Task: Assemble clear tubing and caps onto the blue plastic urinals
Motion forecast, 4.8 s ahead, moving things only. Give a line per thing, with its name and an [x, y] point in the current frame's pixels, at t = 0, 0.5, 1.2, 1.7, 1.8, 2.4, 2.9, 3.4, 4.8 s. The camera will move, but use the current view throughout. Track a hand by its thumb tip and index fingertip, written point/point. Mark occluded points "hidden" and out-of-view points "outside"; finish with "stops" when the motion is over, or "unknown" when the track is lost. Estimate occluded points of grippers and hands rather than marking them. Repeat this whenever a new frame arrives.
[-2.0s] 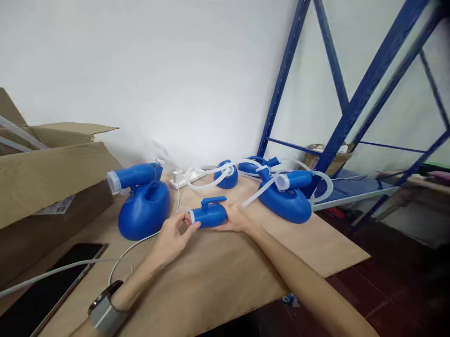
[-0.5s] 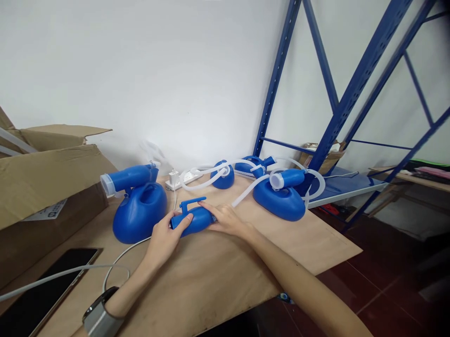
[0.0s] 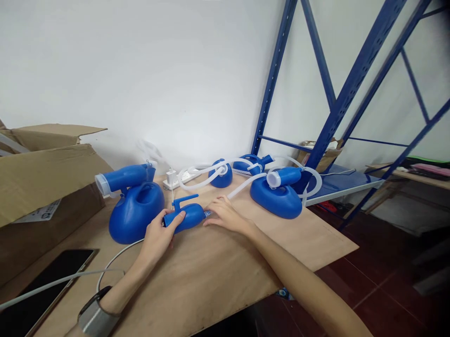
small blue urinal receiver with hook handle: [188, 217] [190, 219] [180, 210] [182, 215] [182, 215] [180, 217] [182, 217] [182, 210] [192, 214]
long clear tube with connector cap: [243, 186] [243, 187] [234, 177] [228, 168] [228, 170] [225, 171] [223, 168] [230, 169] [228, 166]
left hand: [185, 210]/[179, 215] [189, 213]/[180, 214] [175, 205]/[171, 214] [175, 204]/[176, 213] [175, 205]/[176, 213] [173, 208]/[176, 216] [173, 207]/[178, 216] [177, 210]/[168, 218] [194, 214]/[185, 215]
right hand: [202, 225]/[203, 215] [202, 225]/[204, 220] [207, 210]/[207, 204] [204, 207]/[199, 206] [203, 208]/[201, 209] [203, 211]/[201, 218] [204, 209]/[203, 218] [206, 199]/[207, 209] [209, 196]/[208, 206]

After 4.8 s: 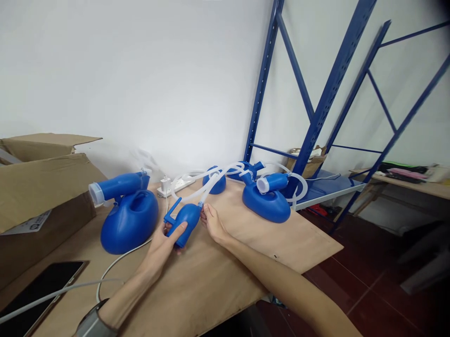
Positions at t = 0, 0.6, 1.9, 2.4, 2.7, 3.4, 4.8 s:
small blue urinal receiver with hook handle: [186, 221] [186, 224] [184, 220] [182, 224] [184, 225] [193, 227] [182, 219]
long clear tube with connector cap: [221, 173] [225, 178] [241, 182] [231, 185] [231, 185] [240, 180] [243, 196]
left hand: [188, 221]/[180, 222] [191, 229]/[177, 226] [179, 232]/[175, 216] [171, 236]/[176, 213] [170, 237]/[178, 216] [183, 240]/[186, 220] [173, 216]/[171, 237]
right hand: [203, 202]/[202, 213] [206, 201]/[207, 212] [223, 189]/[222, 196] [267, 190]/[266, 174] [269, 188]/[267, 174] [219, 199]/[212, 194] [230, 166]/[235, 158]

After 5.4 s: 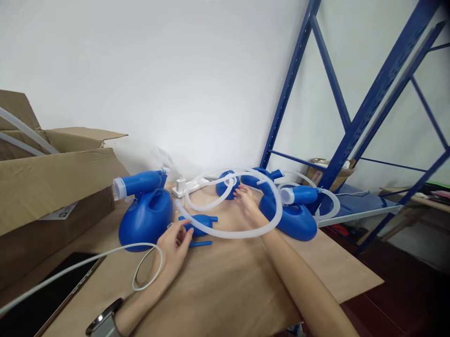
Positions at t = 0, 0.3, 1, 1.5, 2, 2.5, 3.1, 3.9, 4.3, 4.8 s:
long clear tube with connector cap: [277, 213] [268, 195] [266, 192] [269, 196] [277, 197] [284, 197] [284, 197] [284, 197] [284, 197] [309, 204]
blue plastic urinal bottle: [227, 186] [226, 186] [231, 192] [234, 197] [236, 200] [236, 202] [236, 203] [235, 204] [240, 217] [253, 228]
white plastic neck ring: [230, 181] [230, 181] [224, 185] [218, 191] [212, 197] [214, 199] [216, 198] [206, 197] [196, 201] [205, 220]
left hand: [192, 228]/[189, 219] [193, 232]/[196, 228] [217, 195]/[222, 184] [213, 194]/[222, 191] [206, 181]/[217, 183] [208, 188]/[226, 175] [219, 206]/[216, 204] [214, 202]/[203, 206] [191, 202]/[191, 206] [201, 233]/[205, 231]
right hand: [234, 187]/[239, 185] [225, 182]/[233, 182] unknown

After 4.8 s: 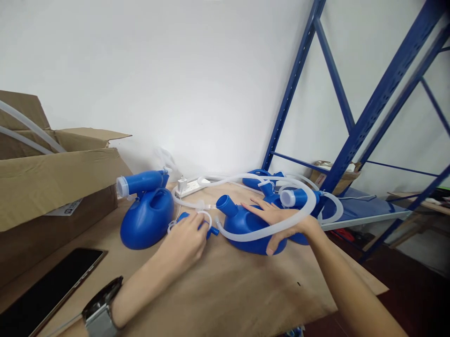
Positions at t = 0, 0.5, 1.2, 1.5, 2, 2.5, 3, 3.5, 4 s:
small blue urinal receiver with hook handle: [207, 230] [207, 230] [207, 230] [207, 230] [207, 230] [207, 230] [207, 230] [207, 230] [186, 230]
long clear tube with connector cap: [308, 206] [263, 192] [248, 184] [246, 188] stops
blue plastic urinal bottle: [253, 229] [255, 230] [255, 230] [255, 230] [253, 234] [246, 245] [247, 245] [248, 237] [245, 233]
white plastic neck ring: [205, 220] [188, 236] [182, 231] [183, 231] [184, 230] [214, 223] [215, 220] [220, 214] [213, 195]
left hand: [200, 232]/[204, 231] [179, 244]/[185, 246] [176, 237]/[181, 236] [177, 238]/[182, 239] [182, 238]/[187, 224] [217, 229]/[218, 209] [224, 230]/[219, 219] [204, 244]/[209, 204] [162, 248]/[176, 239]
right hand: [267, 257]/[240, 204] [270, 176]/[256, 180] [250, 180]/[246, 185] [243, 183]/[240, 199] [227, 217]/[228, 200] [221, 240]/[215, 223] [222, 241]/[218, 226] [228, 230]/[224, 209] [181, 247]/[184, 218]

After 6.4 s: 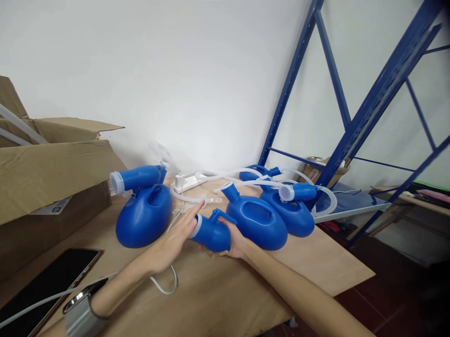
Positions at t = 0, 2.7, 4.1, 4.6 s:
small blue urinal receiver with hook handle: [212, 234] [217, 239] [200, 229] [198, 234]
clear plastic cap with strap: [196, 227] [199, 239] [192, 225] [186, 226]
left hand: [193, 217]/[201, 202] [202, 213]/[210, 215] [194, 225]/[197, 220] [196, 227]/[202, 221]

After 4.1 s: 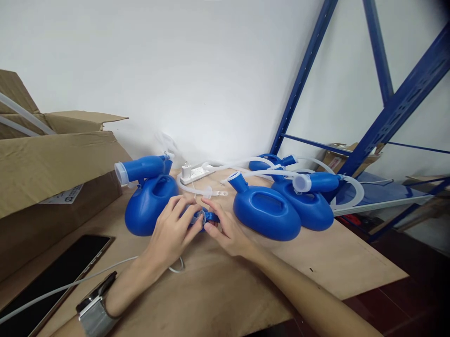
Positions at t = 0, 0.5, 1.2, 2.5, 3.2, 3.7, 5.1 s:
small blue urinal receiver with hook handle: [204, 221] [202, 226] [206, 233] [182, 197] [181, 197] [182, 197] [179, 194]
blue plastic urinal bottle: [266, 213] [266, 213] [266, 213] [266, 213] [266, 213] [262, 213] [255, 220]
clear plastic cap with strap: [197, 216] [191, 217] [194, 227] [164, 201] [164, 201] stops
left hand: [199, 216]/[202, 211] [201, 218]/[207, 212] [204, 225]/[209, 225] [181, 196]/[170, 188] [180, 197]/[170, 189] [179, 196]/[169, 189] [177, 195]/[166, 188]
right hand: [204, 225]/[199, 199] [211, 219]/[202, 203] [216, 229]/[209, 211] [212, 203]/[220, 184] [215, 190]/[212, 197] [226, 180]/[228, 175] [215, 171]/[211, 171]

